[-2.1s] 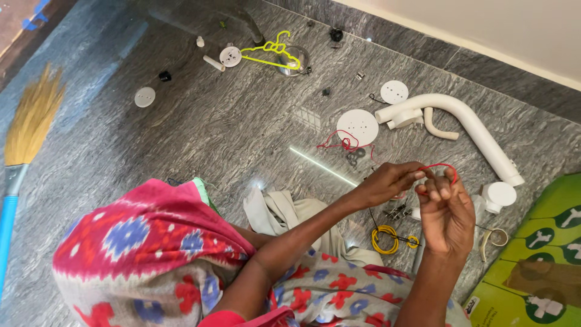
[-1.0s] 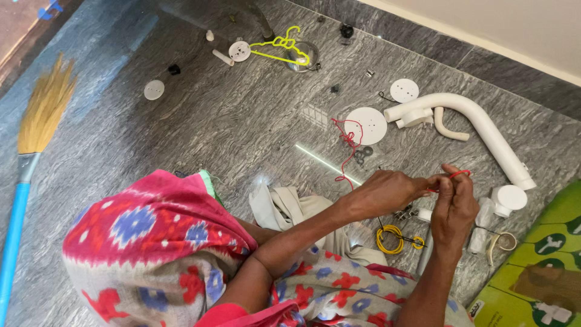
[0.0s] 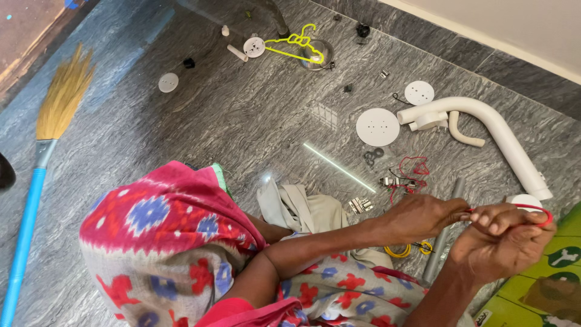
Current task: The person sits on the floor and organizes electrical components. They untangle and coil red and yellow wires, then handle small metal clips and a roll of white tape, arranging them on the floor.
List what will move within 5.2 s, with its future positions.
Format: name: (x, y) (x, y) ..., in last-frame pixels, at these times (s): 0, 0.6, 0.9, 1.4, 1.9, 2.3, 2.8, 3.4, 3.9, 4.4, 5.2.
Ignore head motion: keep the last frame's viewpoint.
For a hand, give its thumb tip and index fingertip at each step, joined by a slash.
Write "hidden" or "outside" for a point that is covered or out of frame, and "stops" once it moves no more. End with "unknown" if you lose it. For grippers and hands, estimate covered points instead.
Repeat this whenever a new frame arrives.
red wire: (513, 211) (440, 198) (463, 226) (501, 248) (456, 206) (496, 219) (515, 246) (521, 215) (525, 197) (478, 180) (474, 180)
left hand: (464, 220)/(466, 210) (433, 208)/(432, 194) (452, 214)/(460, 209) (481, 263)/(499, 252) (446, 206)/(446, 196) (463, 211)/(461, 201) (484, 261)/(491, 248) (500, 207)/(520, 202) (262, 228)/(286, 220) (290, 216)/(292, 213) (417, 172)/(446, 149)
right hand: (535, 234)/(517, 223) (445, 205)/(435, 208) (485, 242)/(457, 241) (562, 282)/(534, 260) (464, 216)/(448, 210) (519, 246)/(494, 232) (550, 247)/(530, 228) (517, 235)/(506, 233) (542, 231)/(531, 231) (520, 219)/(510, 222) (495, 200)/(482, 209)

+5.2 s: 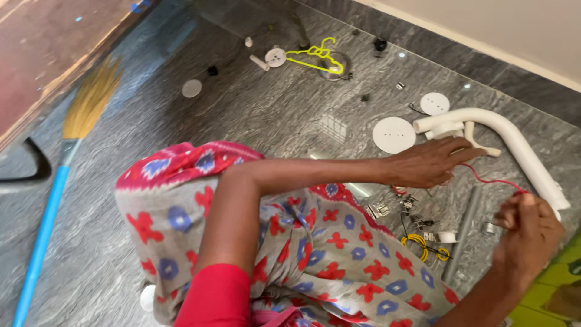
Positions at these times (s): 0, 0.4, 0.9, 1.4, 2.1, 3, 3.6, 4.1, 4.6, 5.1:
red wire: (507, 184) (520, 187) (532, 202) (526, 177) (509, 183) (457, 174) (498, 188) (515, 186) (472, 193) (565, 224)
left hand: (446, 177)/(477, 154) (496, 197)/(509, 183) (383, 254)/(385, 240) (384, 239)/(381, 230) (470, 203)/(476, 196) (450, 154)/(451, 146) (460, 176)/(457, 173) (462, 209)/(458, 203) (459, 174)/(458, 168) (475, 231)/(474, 237)
right hand: (530, 205)/(516, 214) (557, 203)/(536, 208) (572, 221)/(549, 225) (559, 197)/(537, 195) (528, 194)/(511, 187) (465, 182)/(446, 183) (532, 205)/(500, 198) (511, 188)/(501, 189) (508, 206)/(471, 203) outside/(569, 228)

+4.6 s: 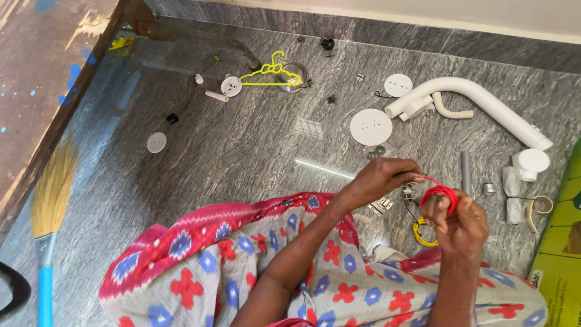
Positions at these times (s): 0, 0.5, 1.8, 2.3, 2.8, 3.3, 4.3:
red wire: (439, 196) (532, 198) (450, 187) (465, 182) (446, 185) (432, 181) (414, 191)
left hand: (421, 181)/(419, 174) (456, 227)/(458, 231) (417, 169)/(422, 161) (416, 171)/(423, 168) (443, 197)/(443, 185) (424, 181)/(424, 174) (400, 155)/(401, 155)
right hand: (475, 200)/(442, 206) (561, 217)/(537, 201) (480, 186)/(465, 201) (500, 182)/(483, 197) (474, 186)/(460, 192) (434, 181)/(432, 177) (423, 183)/(419, 176)

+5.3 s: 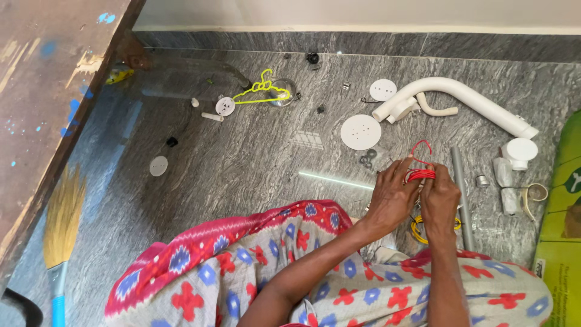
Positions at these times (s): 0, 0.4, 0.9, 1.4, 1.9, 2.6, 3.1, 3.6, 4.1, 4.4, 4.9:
red wire: (420, 174) (410, 175) (405, 175) (416, 171) (424, 174) (405, 179) (393, 181) (398, 183) (416, 172) (410, 172) (401, 173)
left hand: (416, 191)/(418, 179) (413, 193)/(410, 165) (407, 186)/(404, 179) (409, 177)/(407, 174) (402, 167)/(396, 160) (389, 163)/(396, 167) (386, 164)/(387, 166) (393, 173)/(392, 182) (425, 194)/(426, 182) (406, 186)/(412, 173) (399, 179)/(395, 169)
right hand: (432, 173)/(431, 167) (418, 179)/(418, 173) (412, 184)/(411, 176) (424, 173)/(426, 163) (435, 174)/(434, 164) (414, 175)/(412, 171) (398, 184)/(400, 172) (410, 185)/(402, 165) (420, 178)/(419, 168) (417, 176)/(421, 167) (404, 176)/(406, 169)

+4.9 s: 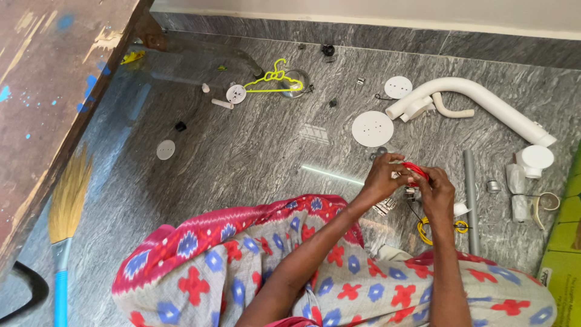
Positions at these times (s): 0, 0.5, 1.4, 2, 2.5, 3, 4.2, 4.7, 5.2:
red wire: (414, 173) (413, 173) (410, 183) (419, 181) (419, 179) (409, 185) (421, 178) (418, 174) (409, 174)
left hand: (411, 179)/(407, 169) (399, 160)/(399, 161) (404, 166)/(404, 170) (410, 189)/(412, 193) (413, 175)/(416, 173) (400, 172)/(403, 175) (412, 180)/(415, 169) (408, 173)/(412, 155) (408, 167)/(407, 162)
right hand: (417, 176)/(419, 169) (419, 174)/(422, 171) (419, 177)/(419, 170) (430, 174)/(422, 168) (432, 173)/(427, 167) (418, 180)/(415, 170) (426, 176)/(430, 167) (427, 175)/(428, 166) (416, 174)/(417, 166)

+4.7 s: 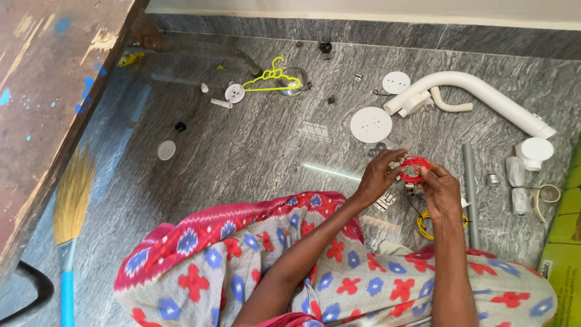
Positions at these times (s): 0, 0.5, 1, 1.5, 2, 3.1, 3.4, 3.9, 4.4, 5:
red wire: (414, 170) (405, 170) (401, 176) (398, 182) (415, 176) (392, 183) (404, 170) (408, 170) (410, 170) (412, 165)
left hand: (404, 169)/(408, 151) (404, 163)/(402, 158) (398, 163)/(398, 162) (394, 168)/(396, 164) (411, 176)/(411, 161) (399, 179)/(393, 181) (402, 168)/(399, 157) (402, 167)/(401, 154) (398, 162)/(405, 162) (406, 171)/(399, 156)
right hand: (423, 170)/(424, 162) (412, 170)/(413, 162) (410, 177)/(410, 170) (400, 181)/(402, 169) (418, 171)/(420, 165) (399, 184)/(395, 169) (411, 169)/(416, 162) (416, 168)/(419, 162) (417, 168)/(413, 164) (419, 167)/(427, 161)

